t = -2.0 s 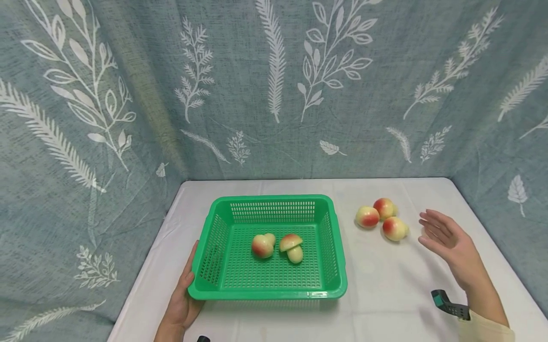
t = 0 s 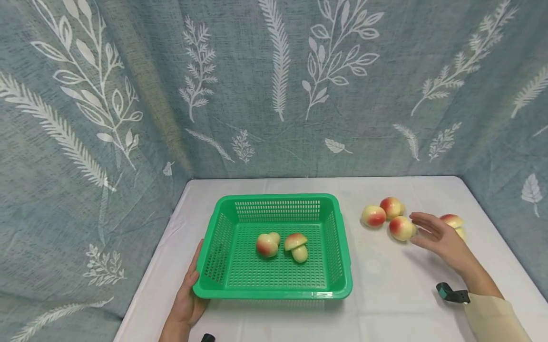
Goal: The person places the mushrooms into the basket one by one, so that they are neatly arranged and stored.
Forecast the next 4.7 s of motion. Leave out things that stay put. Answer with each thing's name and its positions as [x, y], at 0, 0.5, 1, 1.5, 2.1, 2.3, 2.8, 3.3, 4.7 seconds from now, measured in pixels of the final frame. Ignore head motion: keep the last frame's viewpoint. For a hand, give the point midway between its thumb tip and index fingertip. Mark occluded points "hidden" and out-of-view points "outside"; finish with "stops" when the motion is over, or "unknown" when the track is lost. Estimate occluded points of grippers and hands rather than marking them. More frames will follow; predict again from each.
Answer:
red and cream toy mushroom: [402, 228] [402, 228] [401, 229] [400, 229] [401, 229] [401, 230] [402, 230] [400, 229] [390, 217]
right hand: [396, 223] [392, 223] [387, 223] [386, 222] [387, 223] [387, 223] [387, 224] [386, 222] [374, 211]

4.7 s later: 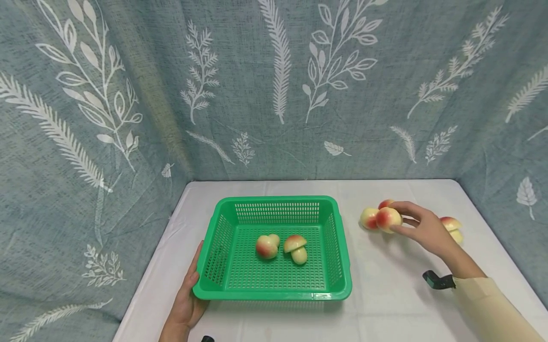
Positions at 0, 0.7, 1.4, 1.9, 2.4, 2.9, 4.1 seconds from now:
red and cream toy mushroom: [389, 219] [379, 215] [368, 212] [358, 211] [344, 211] [334, 212] [318, 220]
right hand: [372, 213] [364, 210] [353, 208] [344, 206] [331, 206] [321, 207] [304, 217]

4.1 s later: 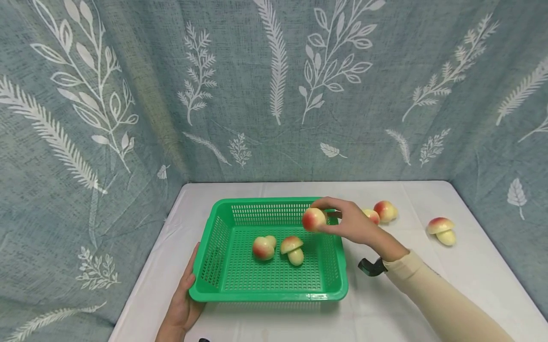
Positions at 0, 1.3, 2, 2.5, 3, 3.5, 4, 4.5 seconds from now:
red and cream toy mushroom: [314, 220] [301, 236] [300, 244] [302, 254] [304, 258] [305, 259] stops
right hand: [300, 218] [288, 234] [286, 242] [287, 250] [289, 256] [291, 258] [288, 252] [286, 246]

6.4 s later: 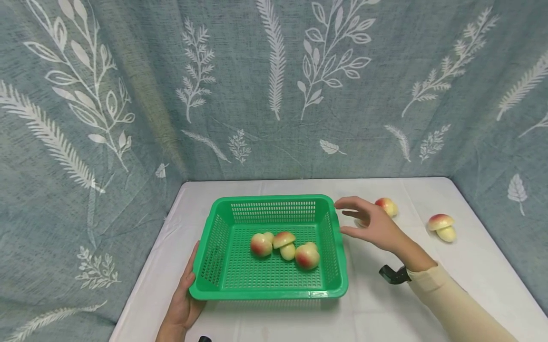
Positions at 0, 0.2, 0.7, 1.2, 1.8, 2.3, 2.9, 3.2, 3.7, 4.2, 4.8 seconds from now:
right hand: [326, 215] [334, 213] [352, 209] [361, 208] [366, 207] [364, 207] [361, 208] [360, 209] [359, 210] [357, 211] [353, 212]

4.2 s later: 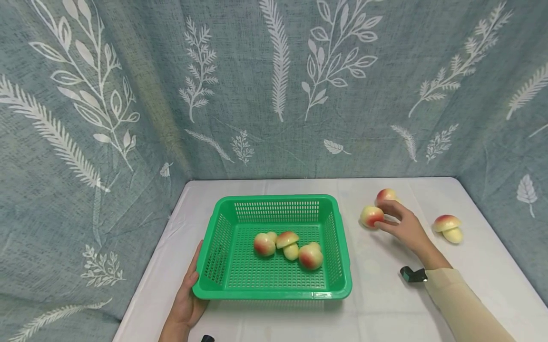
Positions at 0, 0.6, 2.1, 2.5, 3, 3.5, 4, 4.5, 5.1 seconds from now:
red and cream toy mushroom: [372, 217] [371, 216] [364, 214] [363, 211] [362, 208] [360, 202] [353, 198] [341, 192] [326, 187]
right hand: [362, 210] [357, 212] [349, 210] [348, 209] [348, 205] [346, 200] [339, 196] [328, 190] [313, 186]

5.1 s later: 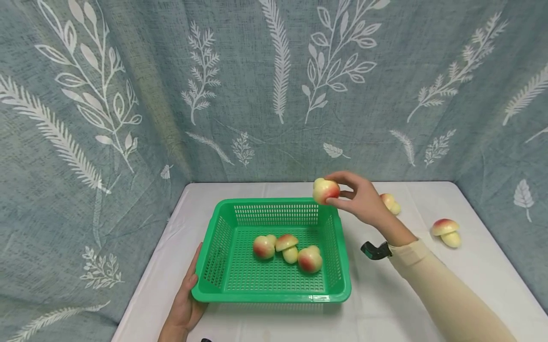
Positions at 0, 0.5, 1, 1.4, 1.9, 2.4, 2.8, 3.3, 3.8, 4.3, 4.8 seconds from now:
red and cream toy mushroom: [326, 191] [311, 190] [292, 196] [274, 209] [258, 225] [250, 245] [249, 252] [249, 258] [242, 261] stops
right hand: [313, 189] [298, 188] [279, 194] [260, 207] [245, 224] [238, 244] [237, 249] [236, 257] [238, 258] [238, 251] [251, 222]

